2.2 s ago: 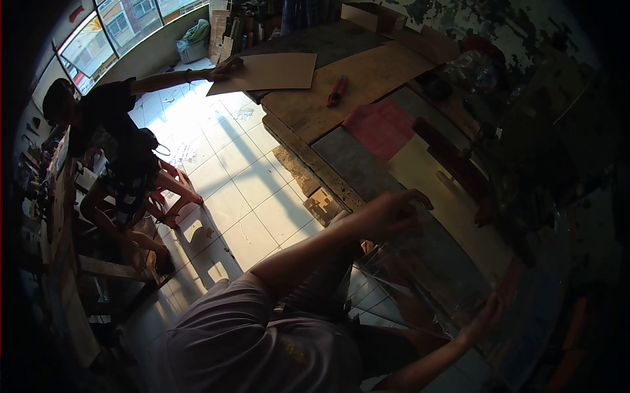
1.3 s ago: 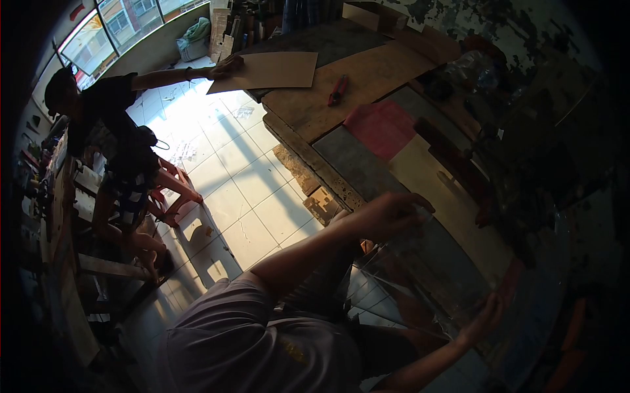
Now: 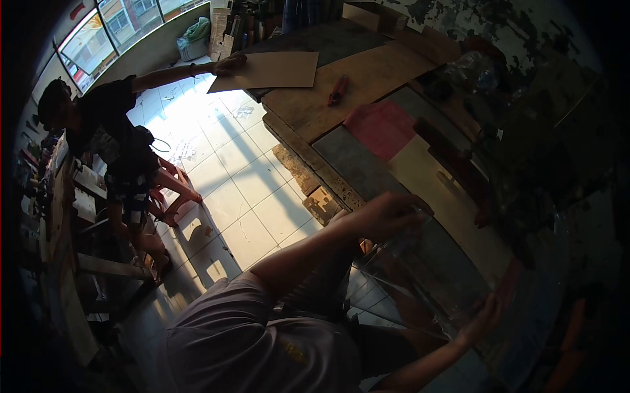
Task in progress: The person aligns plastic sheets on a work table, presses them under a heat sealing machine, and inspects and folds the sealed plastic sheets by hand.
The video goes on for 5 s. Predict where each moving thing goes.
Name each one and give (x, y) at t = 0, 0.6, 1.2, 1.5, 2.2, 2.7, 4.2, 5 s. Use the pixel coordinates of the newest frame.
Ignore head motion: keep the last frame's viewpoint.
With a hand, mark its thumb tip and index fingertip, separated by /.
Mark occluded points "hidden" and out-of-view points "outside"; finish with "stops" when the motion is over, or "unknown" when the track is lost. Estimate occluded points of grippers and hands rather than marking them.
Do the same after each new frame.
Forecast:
clear plastic sheet: (425, 276) (425, 276) (422, 279) (422, 279) (422, 279) (422, 279) (420, 278) (417, 286)

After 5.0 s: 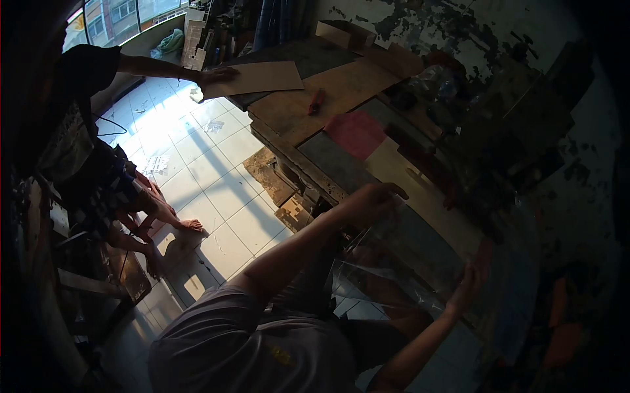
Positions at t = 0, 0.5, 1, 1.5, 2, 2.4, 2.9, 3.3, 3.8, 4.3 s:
clear plastic sheet: (402, 263) (397, 262) (395, 263) (398, 262) (398, 264) (400, 261) (404, 257) (407, 255) stops

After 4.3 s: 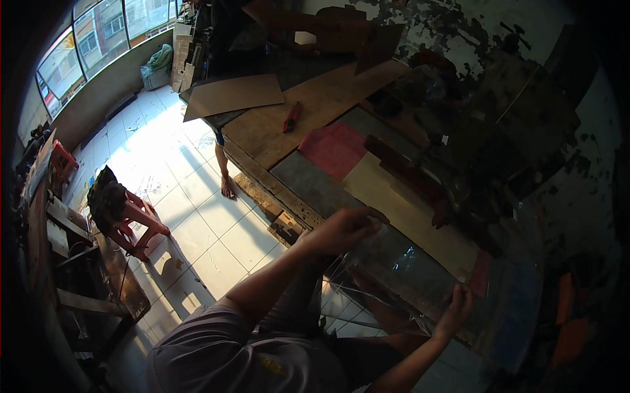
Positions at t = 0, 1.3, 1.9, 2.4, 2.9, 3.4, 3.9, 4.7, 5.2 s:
right hand: (460, 286)/(453, 290) (464, 286)/(457, 290) (463, 287)/(457, 291) (465, 286)/(460, 287) (460, 287)/(462, 282) (446, 290)/(456, 277) (445, 291)/(454, 280) stops

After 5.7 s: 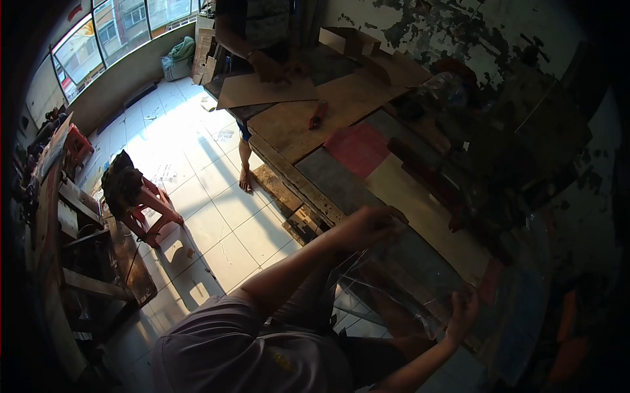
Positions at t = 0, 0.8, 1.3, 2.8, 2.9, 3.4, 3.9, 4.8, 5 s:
clear plastic sheet: (407, 285) (405, 284) (382, 291) (389, 283) (391, 284) (396, 284) (411, 290) stops
right hand: (456, 293)/(463, 285) (456, 293)/(463, 285) (454, 293)/(459, 284) (458, 293)/(462, 287) (459, 292)/(462, 288) (462, 295)/(467, 288) (469, 303)/(468, 301) (475, 305)/(475, 305) (472, 305)/(473, 305)

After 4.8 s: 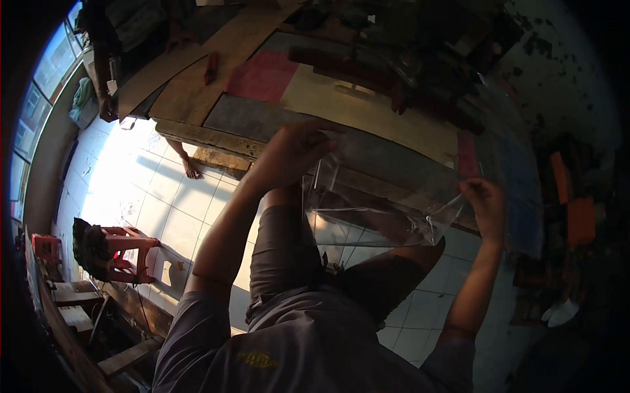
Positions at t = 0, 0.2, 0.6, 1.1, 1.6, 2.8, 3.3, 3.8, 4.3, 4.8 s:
clear plastic sheet: (382, 195) (380, 191) (381, 192) (382, 203) (363, 211) (388, 197) stops
left hand: (335, 146)/(342, 130) (329, 137)/(334, 123) (330, 138)/(334, 124) (327, 152)/(333, 139) (322, 157)/(326, 144) (327, 144)/(331, 129) stops
right hand: (462, 186)/(462, 186) (459, 187)/(460, 187) (454, 191)/(457, 194) (452, 209)/(455, 209) (445, 215)/(442, 217) (459, 179)/(461, 179) (464, 179)/(465, 179) (467, 180)/(467, 177) (467, 179)/(468, 174) (470, 179)/(473, 170)

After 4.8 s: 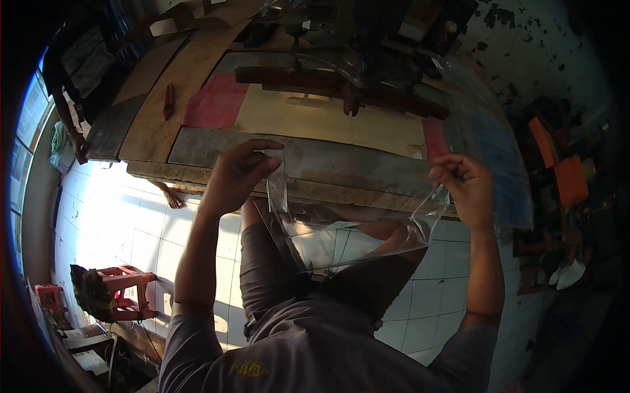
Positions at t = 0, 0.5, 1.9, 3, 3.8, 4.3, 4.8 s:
clear plastic sheet: (351, 206) (344, 203) (335, 168) (344, 163) (348, 161) (347, 169) (345, 170)
left hand: (275, 163)/(278, 147) (278, 156)/(279, 139) (294, 129)/(293, 112) (293, 123)/(295, 101) (294, 122)/(295, 102) (296, 121)/(295, 102) (295, 126)/(290, 111)
right hand: (433, 170)/(436, 161) (432, 162)/(430, 158) (399, 137)/(400, 125) (402, 131)/(401, 122) stops

